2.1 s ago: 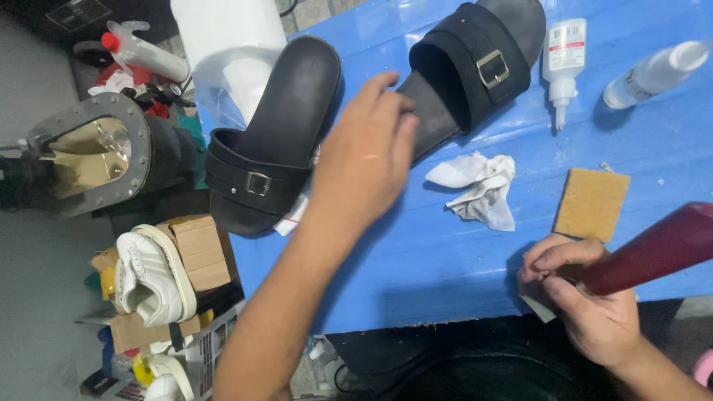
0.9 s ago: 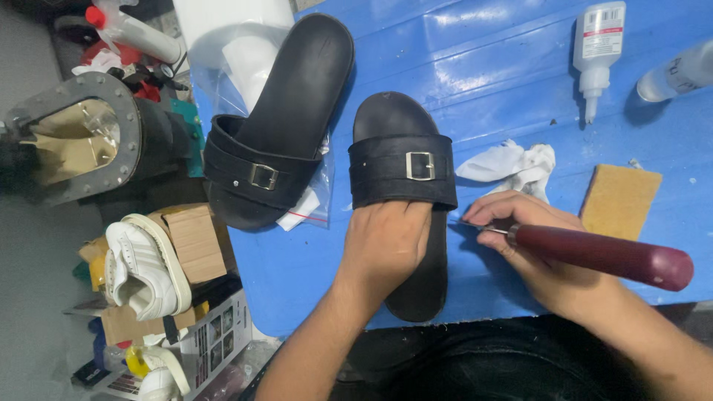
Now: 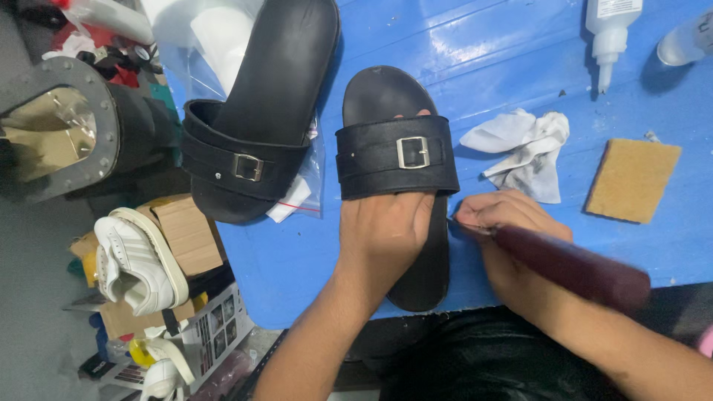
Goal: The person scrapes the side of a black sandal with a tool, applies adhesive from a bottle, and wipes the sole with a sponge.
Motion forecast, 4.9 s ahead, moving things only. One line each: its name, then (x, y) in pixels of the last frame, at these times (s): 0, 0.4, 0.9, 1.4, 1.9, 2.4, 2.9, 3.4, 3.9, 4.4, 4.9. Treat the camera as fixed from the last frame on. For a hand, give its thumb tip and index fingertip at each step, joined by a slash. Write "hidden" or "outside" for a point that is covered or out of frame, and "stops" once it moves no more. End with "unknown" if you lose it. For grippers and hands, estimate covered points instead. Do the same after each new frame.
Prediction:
red-handled scraper knife: (546, 258) (530, 237) (534, 271) (488, 320) (541, 266) (552, 294) (544, 288) (515, 176) (554, 205) (559, 192) (565, 207)
left hand: (435, 184)/(437, 147) (436, 186)/(437, 162) (437, 185)/(440, 156) (437, 183)/(441, 147) (435, 190)/(441, 149) (436, 190)/(442, 149) (435, 191)/(441, 154) (436, 186)/(433, 165) (432, 186)/(428, 165) (435, 185)/(428, 168) (431, 186)/(427, 171)
right hand: (476, 226)/(471, 220) (473, 208)/(472, 203) (464, 207)/(470, 204) (463, 255)/(455, 229) (469, 217)/(472, 207) (475, 260)/(469, 241) (479, 248)/(465, 235) (463, 223)/(464, 211) (464, 200)/(465, 196) (464, 205)/(470, 203) (464, 197)/(474, 198)

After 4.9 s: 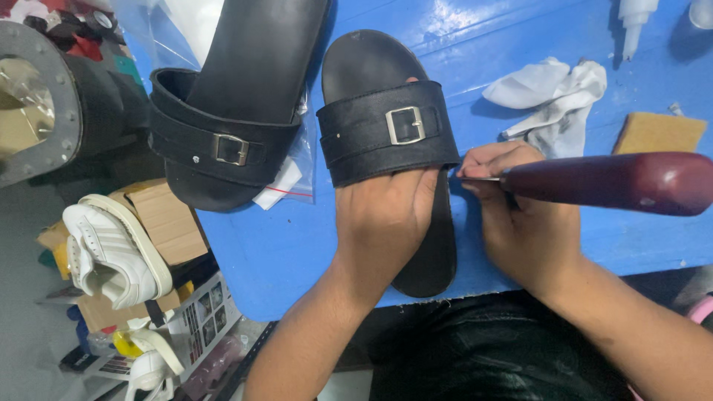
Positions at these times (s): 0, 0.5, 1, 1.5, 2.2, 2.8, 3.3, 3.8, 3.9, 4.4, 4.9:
black buckled sandal: (391, 159) (392, 163) (395, 162) (414, 177) (422, 173) (418, 172) (404, 168) (387, 167) (387, 168) (389, 168) (397, 171)
red-handled scraper knife: (579, 182) (568, 215) (585, 131) (613, 213) (612, 218) (600, 243) (589, 267) (565, 210) (562, 217) (552, 202) (548, 190)
left hand: (437, 162)/(432, 146) (437, 159)/(432, 122) (436, 171)/(429, 158) (444, 203)/(437, 147) (456, 213)/(449, 149) (456, 214)/(447, 148) (436, 229)/(407, 138) (424, 220)/(424, 201) (422, 234)/(421, 187) (419, 222)/(420, 177) (428, 226)/(437, 198)
right hand: (470, 175)/(481, 175) (473, 192)/(472, 191) (471, 185)/(479, 177) (503, 238)/(527, 244) (514, 236)/(537, 248) (503, 242)/(524, 231) (497, 262)/(510, 247) (487, 259)/(488, 229) (484, 260)/(483, 234) (475, 261)/(477, 244) (467, 265)/(473, 250)

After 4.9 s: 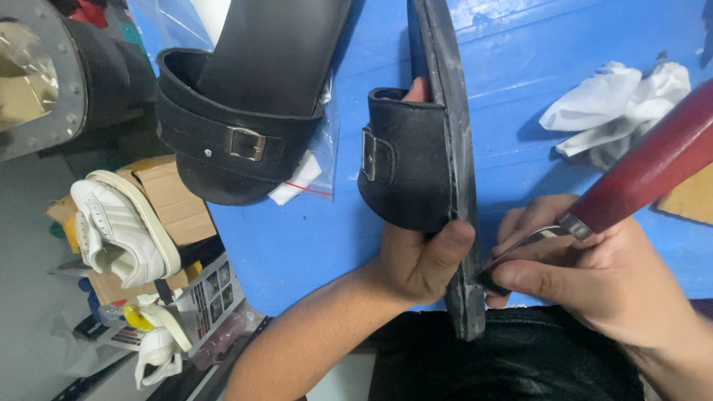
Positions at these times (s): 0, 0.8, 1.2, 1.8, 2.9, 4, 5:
black buckled sandal: (432, 169) (437, 168) (440, 169) (403, 168) (444, 137) (441, 138) (445, 134)
red-handled scraper knife: (607, 200) (606, 188) (604, 183) (633, 211) (620, 322) (627, 185) (657, 203)
left hand: (467, 236)/(475, 201) (467, 234)/(447, 147) (474, 241)/(470, 181) (481, 219)/(432, 126) (501, 167)/(492, 145) (500, 169)/(489, 145) (494, 200)/(495, 153)
right hand: (501, 277)/(509, 261) (506, 275)/(514, 265) (504, 284)/(507, 257) (540, 291)/(540, 268) (534, 234)/(542, 229) (527, 262)/(525, 239) (560, 251)/(557, 246)

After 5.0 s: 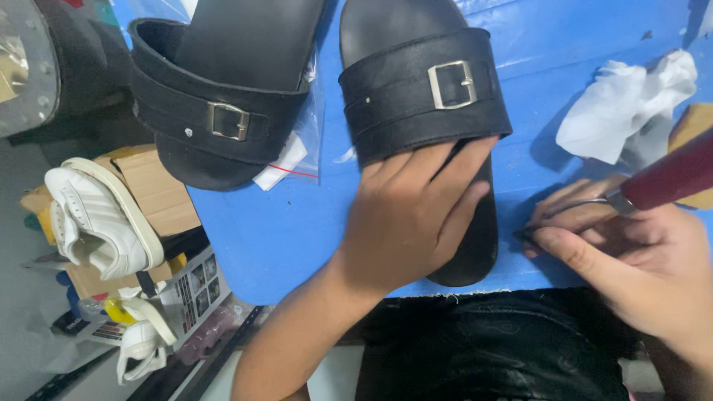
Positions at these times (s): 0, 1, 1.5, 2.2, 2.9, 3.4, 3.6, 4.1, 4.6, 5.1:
black buckled sandal: (429, 123) (417, 137) (421, 153) (437, 149) (474, 220) (455, 232) (459, 238) (436, 231) (432, 225) (431, 225)
red-handled scraper knife: (646, 189) (614, 294) (679, 317) (681, 356) outside (643, 91) (694, 64) (594, 52) (590, 130) (575, 171)
crumpled white cloth: (626, 109) (626, 109) (626, 109) (626, 109) (626, 109) (508, 84) (507, 86) (504, 75) stops
left hand: (481, 190)/(481, 141) (464, 308)/(471, 153) (546, 299)/(505, 159) (530, 295)/(567, 177) (491, 229)/(468, 165) (476, 171)/(379, 125) (462, 138)/(460, 54) (402, 104)/(417, 79) (438, 109)/(414, 77) (441, 104)/(414, 75)
right hand: (549, 241)/(546, 235) (525, 218)/(514, 197) (576, 262)/(579, 241) (586, 270)/(606, 255) (694, 225)/outside (528, 165)/(523, 141) (548, 116)/(547, 102) (495, 144)/(490, 122) (487, 122)/(489, 113) (499, 157)/(495, 130)

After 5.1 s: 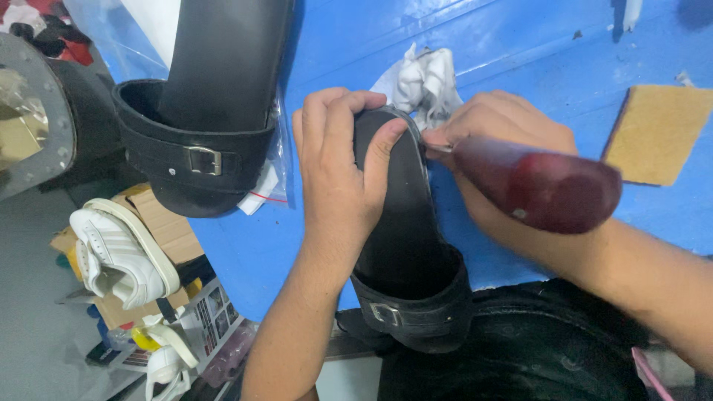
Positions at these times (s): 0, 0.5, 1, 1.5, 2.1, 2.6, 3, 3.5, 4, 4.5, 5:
black buckled sandal: (403, 231) (409, 232) (407, 230) (406, 231) (406, 233) (406, 232) (406, 235) (406, 234) (410, 241) (381, 273) (399, 266)
red-handled scraper knife: (513, 176) (554, 257) (552, 184) (549, 292) (538, 245) (573, 301) (575, 270) (585, 292) (636, 216) (611, 221) (587, 285)
left hand: (401, 124)/(377, 102) (406, 125)/(381, 105) (402, 123)/(378, 103) (404, 122)/(380, 103) (403, 125)/(380, 106) (404, 123)/(381, 105) (402, 127)/(380, 112) (407, 126)/(386, 108) (436, 275)/(394, 231) (369, 345)/(337, 335) (362, 335)/(345, 315)
right hand: (450, 168)/(441, 146) (473, 214)/(456, 203) (455, 146)/(453, 143) (477, 225)/(458, 216) (449, 177)/(454, 171) (468, 253)/(457, 233) (458, 216)/(455, 198) (484, 254)/(468, 239) (521, 230)/(523, 211) (522, 241)/(524, 216) (522, 303)/(504, 284)

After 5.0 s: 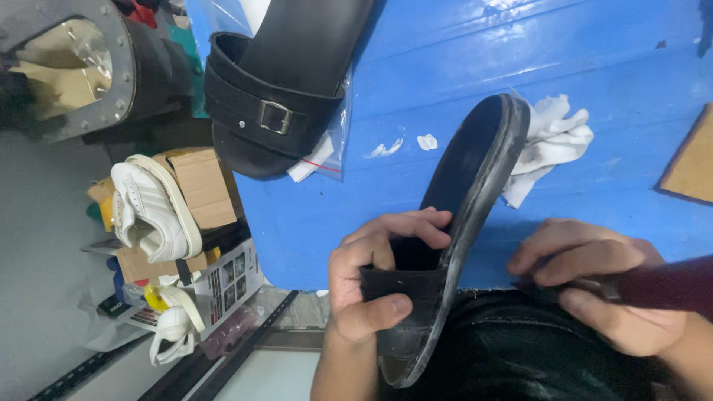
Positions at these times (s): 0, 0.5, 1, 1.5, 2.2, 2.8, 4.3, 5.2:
black buckled sandal: (446, 243) (446, 230) (459, 220) (461, 219) (454, 214) (466, 216) (470, 263) (507, 186)
red-handled scraper knife: (635, 287) (601, 267) (529, 344) (507, 335) (629, 255) (605, 197) (623, 139) hidden
left hand: (403, 303)/(382, 285) (392, 272)/(384, 271) (411, 265)/(397, 267) (406, 268)/(396, 272) (408, 267)/(392, 267) (426, 275)/(403, 271) (434, 353)/(389, 346) (395, 256)/(370, 229)
right hand: (560, 300)/(545, 277) (527, 292)/(499, 251) (496, 319)/(467, 270) (484, 313)/(459, 266) (533, 285)/(515, 241) (543, 217)/(523, 203) (515, 240)/(527, 140) (617, 184)/(606, 145)

